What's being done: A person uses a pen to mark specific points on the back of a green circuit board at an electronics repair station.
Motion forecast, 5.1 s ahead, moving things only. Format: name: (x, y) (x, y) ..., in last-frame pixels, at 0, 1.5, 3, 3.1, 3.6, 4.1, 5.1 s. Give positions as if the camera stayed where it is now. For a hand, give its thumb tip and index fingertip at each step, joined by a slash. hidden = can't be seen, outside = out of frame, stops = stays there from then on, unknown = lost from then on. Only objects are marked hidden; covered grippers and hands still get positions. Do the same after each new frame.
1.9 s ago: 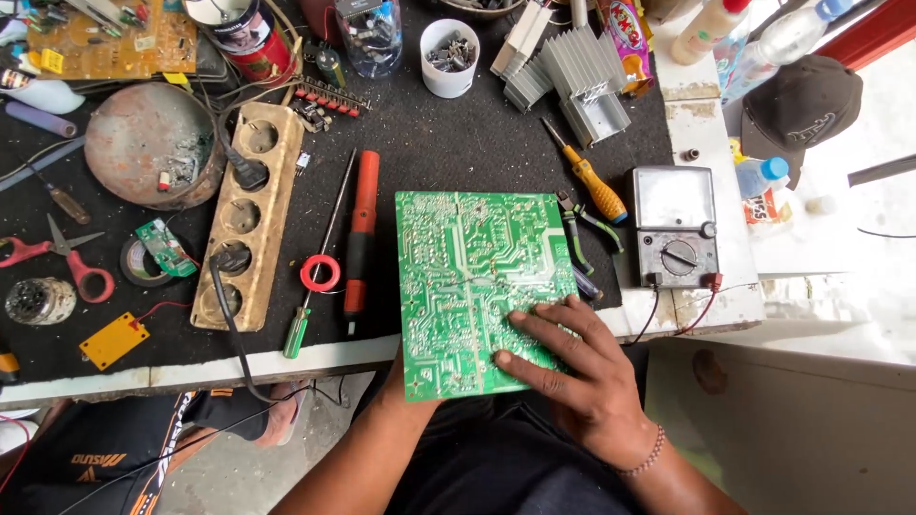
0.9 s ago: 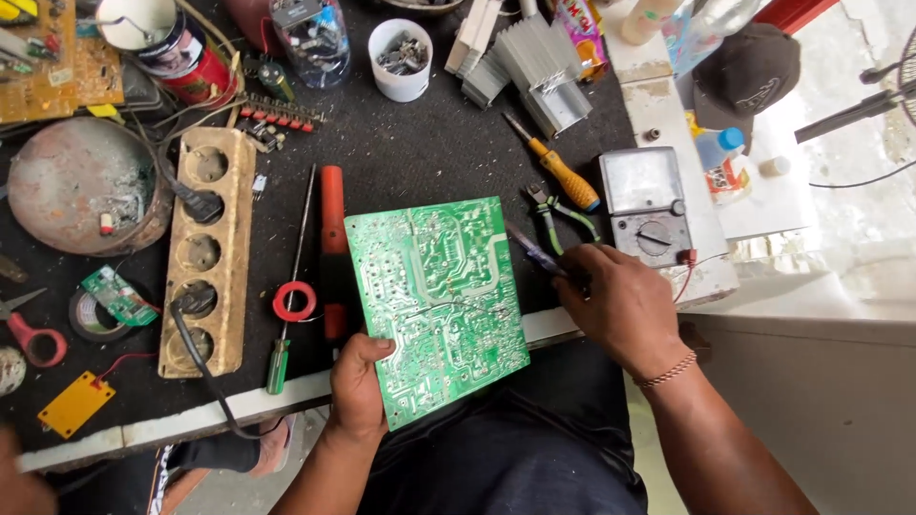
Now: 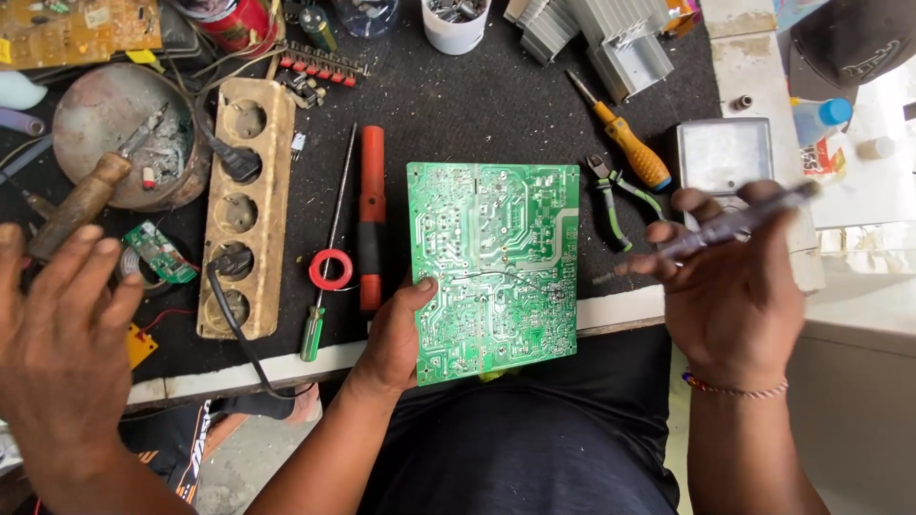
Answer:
green circuit board: (494, 269) (518, 254) stops
purple pen-like tester screwdriver: (711, 233) (625, 284) (623, 279) stops
left hand: (425, 282)/(442, 262) (472, 259)/(429, 218) (471, 267)/(429, 220) stops
right hand: (785, 217)/(746, 191) (560, 264)/(580, 263) stops

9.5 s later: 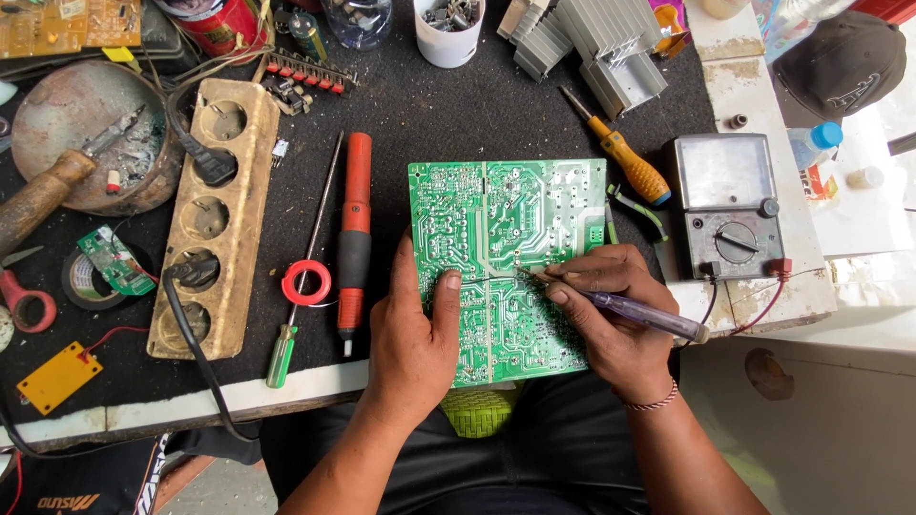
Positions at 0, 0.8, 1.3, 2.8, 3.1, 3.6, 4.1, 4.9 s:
purple pen-like tester screwdriver: (613, 302) (586, 340) (583, 340) (621, 296) (613, 288) (612, 286) (617, 283) (624, 283)
right hand: (547, 285)/(561, 279) (533, 301)/(535, 306) (531, 300)/(534, 308) (570, 272)/(582, 271) (561, 270)/(575, 268) (562, 267)/(572, 264) (565, 267)/(577, 262) (572, 265)/(580, 261)

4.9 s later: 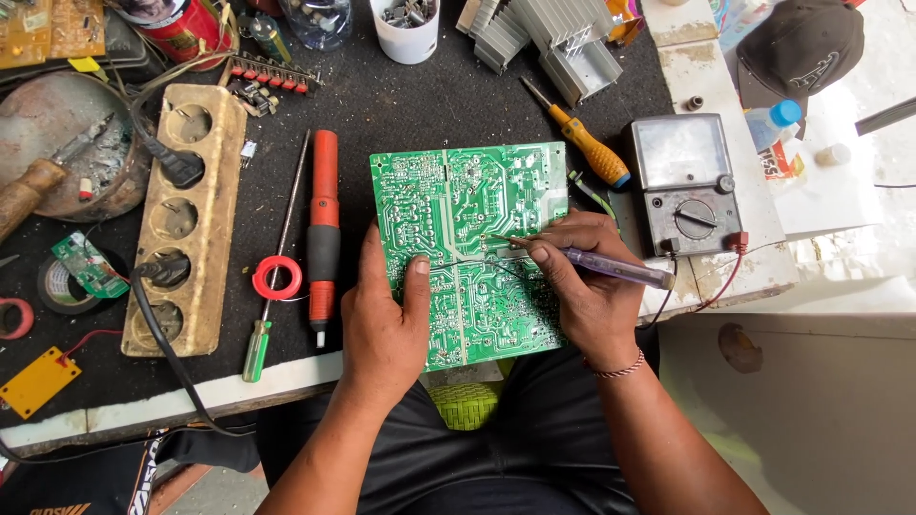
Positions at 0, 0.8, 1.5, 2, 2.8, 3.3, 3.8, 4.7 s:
purple pen-like tester screwdriver: (582, 259) (576, 261) (574, 259) (574, 258) (568, 260) (576, 258) (613, 204) (564, 175)
right hand: (532, 245)/(541, 241) (523, 246)/(538, 239) (522, 246)/(533, 240) (524, 243)/(535, 237) (516, 249)/(529, 240) (525, 243)/(539, 236) (583, 190)/(575, 201) (522, 185)/(544, 171)

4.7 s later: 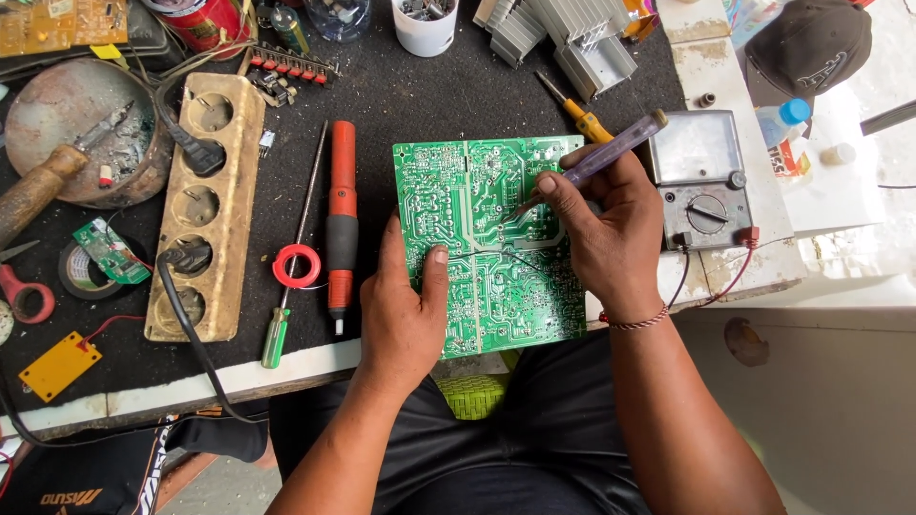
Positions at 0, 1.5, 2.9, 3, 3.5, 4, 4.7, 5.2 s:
purple pen-like tester screwdriver: (585, 167) (577, 165) (560, 304) (559, 304) (569, 304) (583, 282) (578, 275) (532, 290)
left hand: (443, 246)/(402, 204) (440, 245)/(401, 201) (434, 253)/(401, 209) (435, 250)/(402, 209) (440, 250)/(405, 205) (438, 252)/(401, 210) (424, 272)/(408, 213) (427, 280)/(400, 217)
right hand: (544, 176)/(565, 163) (532, 179)/(542, 149) (526, 288)/(526, 280) (525, 290)/(525, 282) (530, 282)/(533, 271) (550, 270)/(555, 254) (533, 268)/(547, 251) (489, 281)/(499, 267)

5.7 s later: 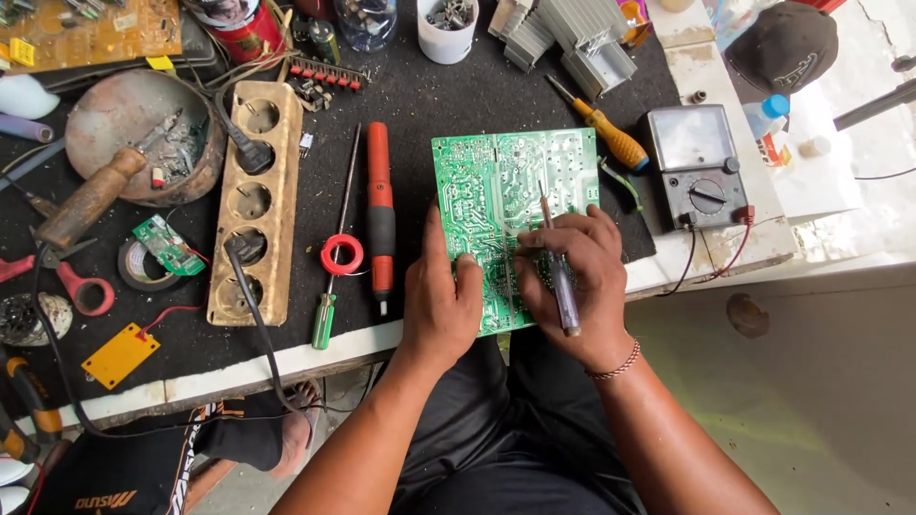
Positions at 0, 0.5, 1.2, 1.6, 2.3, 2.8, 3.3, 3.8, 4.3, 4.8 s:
purple pen-like tester screwdriver: (557, 262) (550, 273) (562, 300) (524, 305) (520, 306) (519, 307) (518, 302) (516, 296) (523, 300) (525, 302)
right hand: (513, 260)/(521, 244) (505, 263)/(509, 251) (527, 291)/(527, 269) (498, 293)/(492, 284) (499, 294)/(485, 291) (500, 295)/(486, 292) (499, 292)/(484, 287) (498, 284)/(484, 281) (499, 292)/(489, 287) (501, 292)/(490, 291)

